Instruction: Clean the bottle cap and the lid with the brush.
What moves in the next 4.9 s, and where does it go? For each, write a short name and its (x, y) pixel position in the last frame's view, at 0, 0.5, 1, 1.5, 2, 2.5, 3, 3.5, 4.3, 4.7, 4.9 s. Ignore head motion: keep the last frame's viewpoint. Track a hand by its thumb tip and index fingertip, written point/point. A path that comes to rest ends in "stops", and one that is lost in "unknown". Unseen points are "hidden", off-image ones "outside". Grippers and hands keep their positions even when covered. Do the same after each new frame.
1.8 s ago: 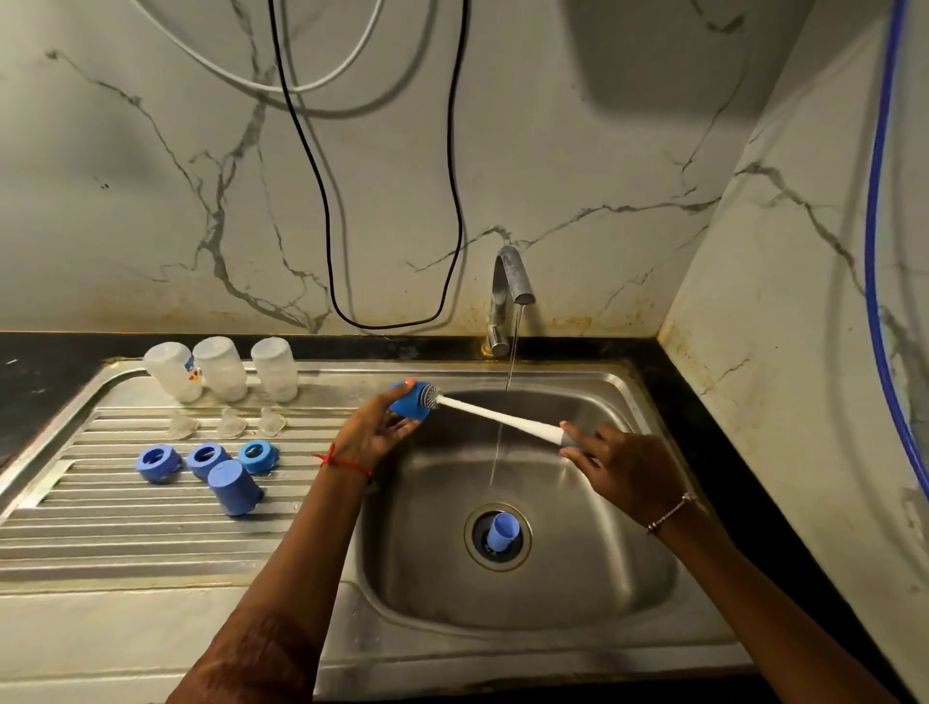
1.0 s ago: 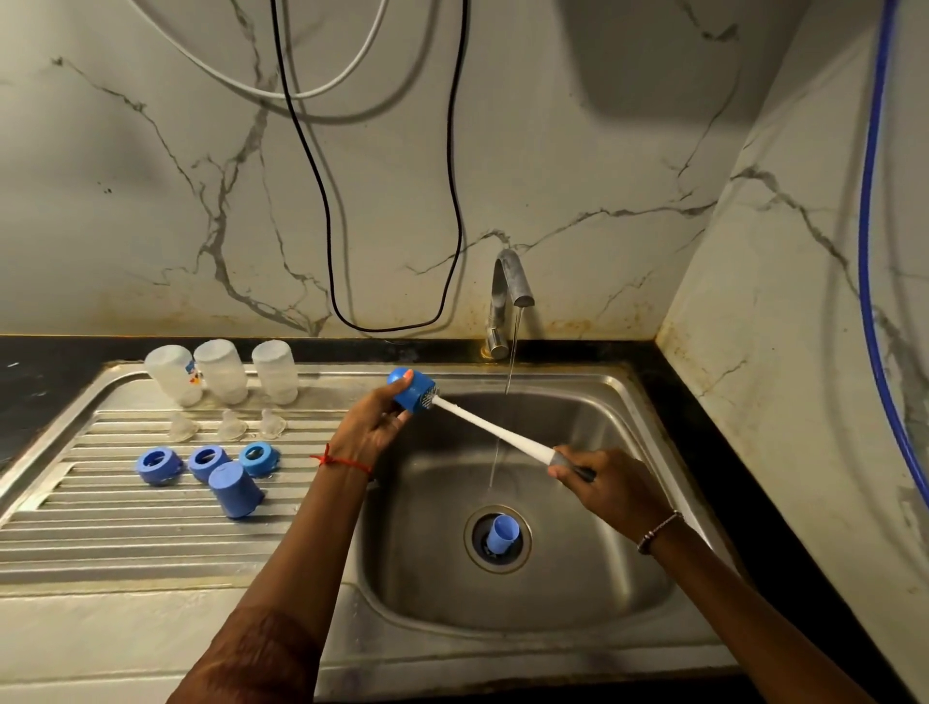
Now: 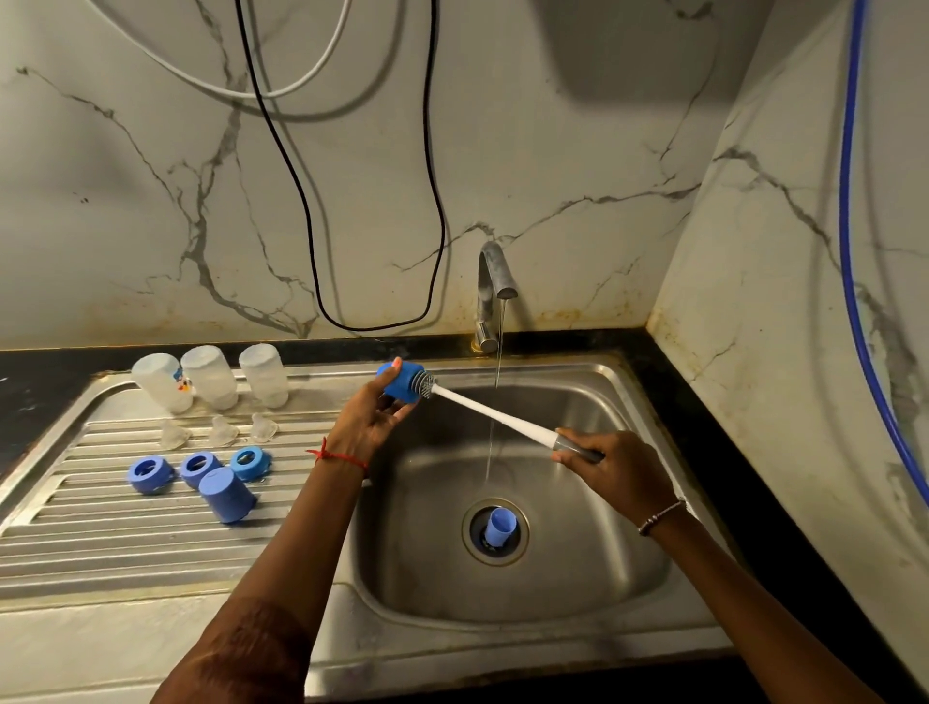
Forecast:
white bottle brush with grey grip: (505, 420) (519, 426) (509, 421) (525, 422) (523, 438) (525, 452) (522, 435) (522, 440) (505, 423) (506, 439) (512, 439)
translucent blue dome cap: (404, 382) (399, 385) (422, 385) (423, 377) (426, 378) (422, 373) (437, 381) (420, 386) (424, 396) (415, 389) (421, 396)
left hand: (402, 366)/(402, 374) (392, 371)/(397, 382) (417, 375)/(418, 380) (416, 365)/(419, 374) (418, 366)/(424, 375) (418, 361)/(422, 368) (435, 366)/(434, 371) (429, 380)/(424, 368) (417, 379)/(423, 386) (404, 371)/(427, 378) (411, 378)/(435, 386)
right hand: (552, 451)/(555, 426) (563, 469)/(568, 455) (549, 462)/(559, 468) (567, 471)/(573, 494) (564, 477)/(575, 504) (568, 502)/(579, 531) (565, 489)/(565, 489) (568, 486)/(576, 508) (550, 470)/(557, 482) (557, 482)/(559, 483) (566, 484)/(567, 482)

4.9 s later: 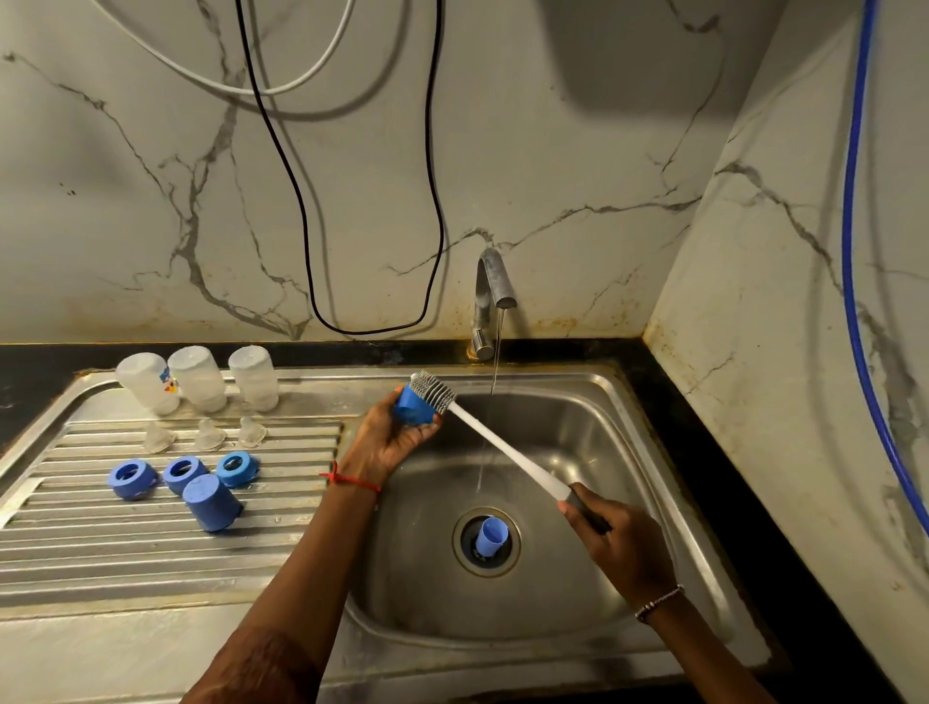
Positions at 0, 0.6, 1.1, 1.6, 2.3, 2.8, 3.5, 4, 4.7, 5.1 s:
white bottle brush with grey grip: (508, 451) (512, 455) (514, 453) (514, 456) (544, 438) (544, 445) (489, 558) (499, 530) stops
translucent blue dome cap: (415, 405) (417, 408) (423, 413) (416, 406) (444, 400) (434, 389) (467, 400) (490, 394) stops
left hand: (406, 386)/(430, 394) (416, 379)/(433, 396) (418, 393)/(437, 398) (420, 380)/(433, 392) (440, 393)/(445, 389) (447, 409)/(440, 369) (476, 420)/(464, 390) (499, 413)/(485, 382) (491, 382)/(488, 386) (482, 380)/(493, 392)
right hand: (563, 500)/(563, 497) (572, 502)/(569, 486) (573, 500)/(568, 487) (575, 502)/(569, 491) (602, 494)/(591, 479) (595, 486)/(596, 480) (524, 563)/(530, 556) (536, 569)/(549, 574) (536, 558)/(552, 570) (536, 556)/(549, 567)

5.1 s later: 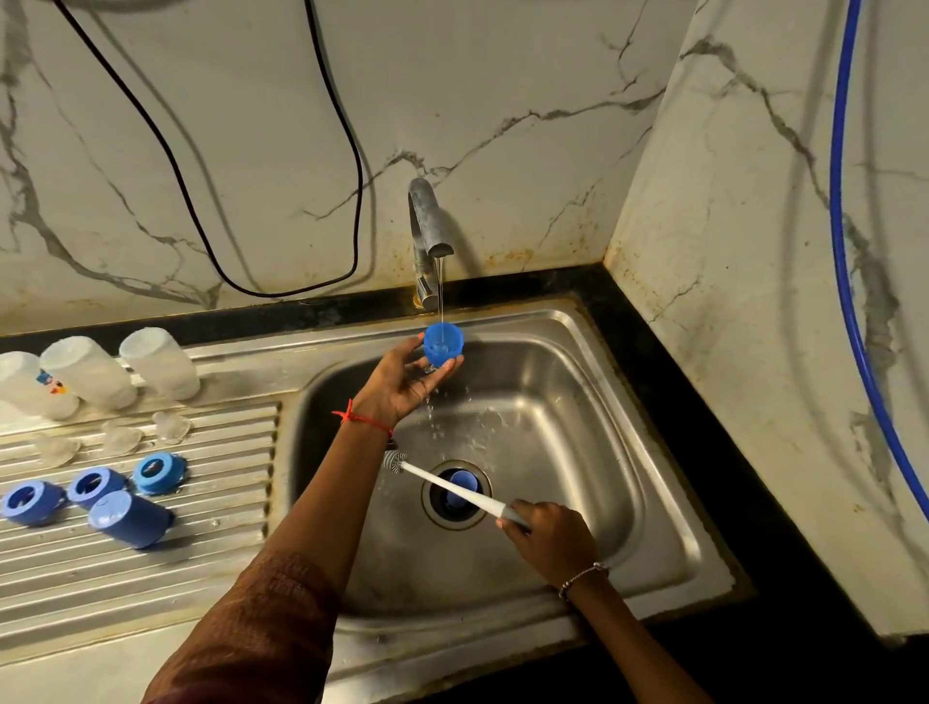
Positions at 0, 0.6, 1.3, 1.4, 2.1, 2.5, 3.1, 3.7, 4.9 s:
white bottle brush with grey grip: (460, 491) (460, 493) (461, 495) (460, 497) (449, 510) (451, 513) (452, 514) (450, 514) (505, 432)
translucent blue dome cap: (443, 344) (446, 361) (436, 383) (429, 387) (14, 427) (42, 536) (62, 545) stops
left hand: (429, 338)/(444, 348) (433, 351)/(458, 370) (446, 399)/(437, 365) (439, 406)/(426, 369) (67, 428)/(4, 397) (76, 539)/(25, 515) (91, 552)/(40, 523) (75, 517)/outside (467, 505)/(462, 469)
right hand: (504, 516)/(519, 523) (501, 516)/(517, 525) (500, 522)/(519, 532) (497, 517)/(515, 523) (497, 528)/(507, 527) (496, 535)/(504, 531) (496, 535)/(507, 532) (495, 533)/(509, 534) (539, 481)/(550, 483)

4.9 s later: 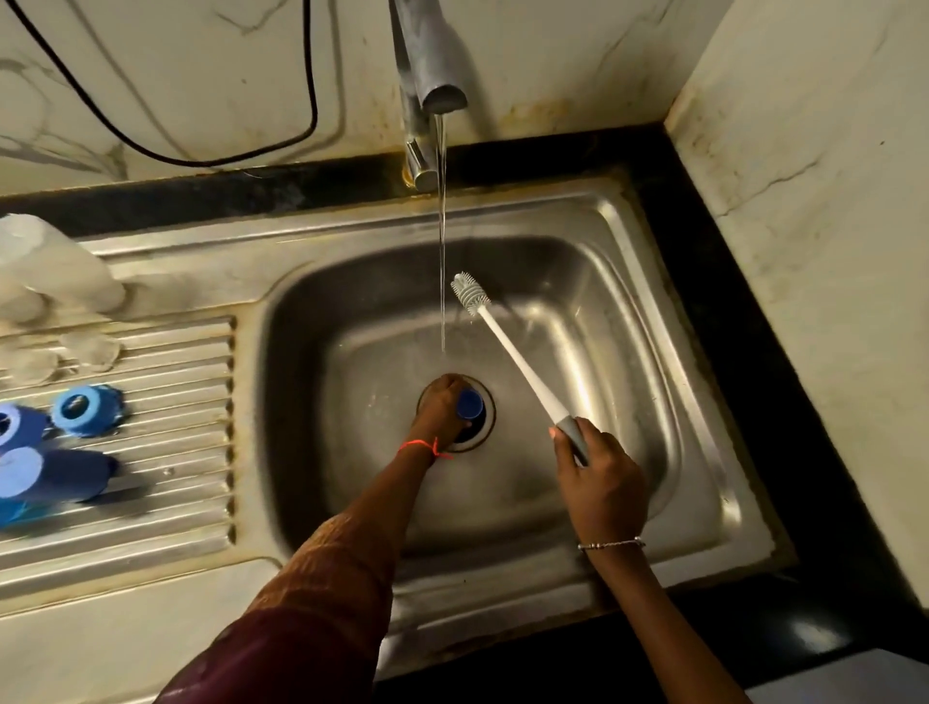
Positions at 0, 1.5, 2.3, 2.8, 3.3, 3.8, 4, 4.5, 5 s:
white bottle brush with grey grip: (520, 363) (530, 363) (522, 362) (520, 363) (519, 364) (503, 386) (476, 411) (483, 396) (473, 374)
periwinkle cup-shaped lid: (467, 405) (440, 291) (433, 258) (431, 247) (444, 249) (387, 304) (350, 345) (316, 329) (327, 309)
left hand: (468, 425)/(463, 385) (442, 268)/(452, 286) (423, 236)/(455, 251) (414, 216)/(444, 246) (453, 253)/(443, 205) (403, 284)/(384, 294) (372, 331)/(352, 337) (309, 306)/(322, 328) (324, 280)/(333, 297)
right hand: (560, 427)/(570, 424) (557, 430)/(574, 426) (554, 427)/(568, 429) (553, 430)/(567, 429) (556, 430)/(567, 432) (543, 437)/(558, 444) (527, 443)/(543, 443) (552, 445)/(562, 429) (551, 417)/(560, 388)

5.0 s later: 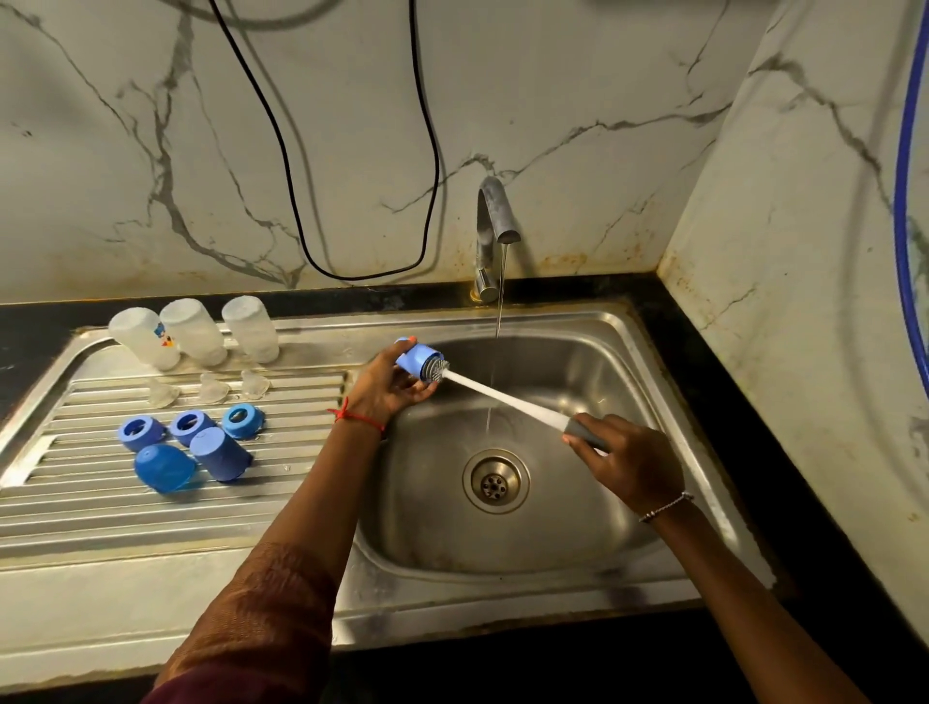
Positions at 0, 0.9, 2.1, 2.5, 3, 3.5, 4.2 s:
white bottle brush with grey grip: (515, 402) (498, 380) (496, 397) (497, 397) (492, 392) (500, 400) (510, 394)
periwinkle cup-shaped lid: (418, 360) (411, 340) (411, 349) (396, 333) (409, 336) (405, 336) (410, 343)
left hand: (420, 340)/(420, 357) (413, 327)/(407, 341) (411, 332)/(419, 348) (384, 320)/(404, 330) (398, 333)/(413, 326) (406, 318)/(415, 325) (418, 324)/(412, 337)
right hand: (570, 431)/(578, 418) (546, 409)/(556, 409) (542, 421)/(544, 438) (547, 430)/(541, 437) (538, 422)/(533, 431) (545, 436)/(539, 434) (565, 432)/(573, 424)

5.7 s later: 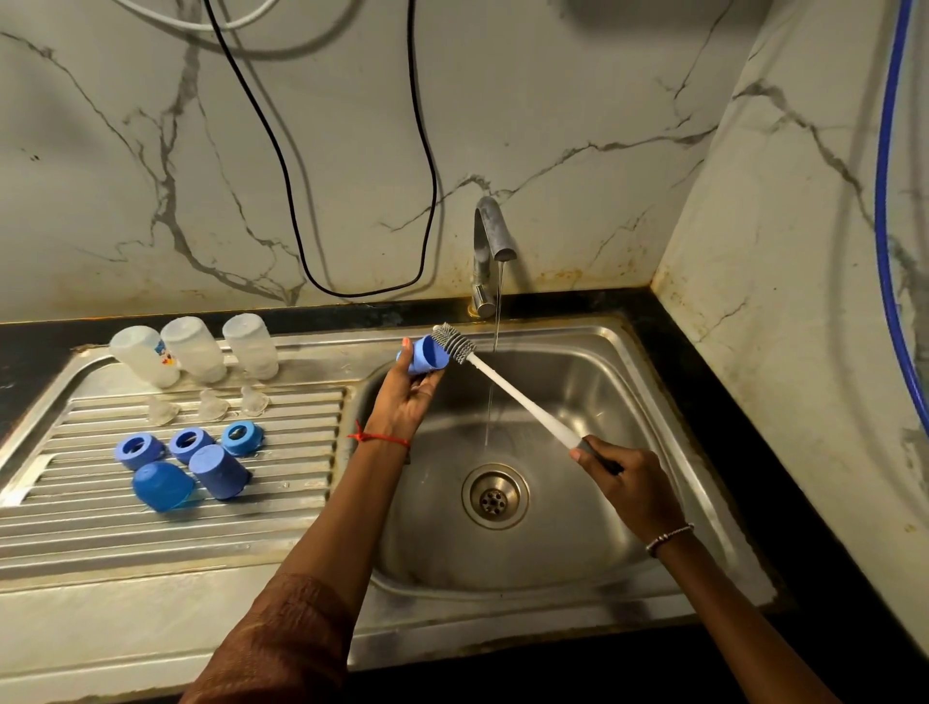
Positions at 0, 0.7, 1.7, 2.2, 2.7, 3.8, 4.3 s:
periwinkle cup-shaped lid: (425, 356) (433, 353) (430, 360) (433, 363) stops
left hand: (415, 340)/(432, 349) (430, 339)/(443, 344) (422, 347)/(445, 355) (426, 346)/(449, 357) (422, 352)/(444, 359) (432, 356)/(456, 359) (426, 348)/(453, 356)
right hand: (574, 448)/(582, 462) (581, 462)/(575, 466) (594, 455)/(593, 440) (593, 457)/(600, 442) (585, 450)/(595, 444) (588, 448)/(602, 452) (582, 456)/(594, 437)

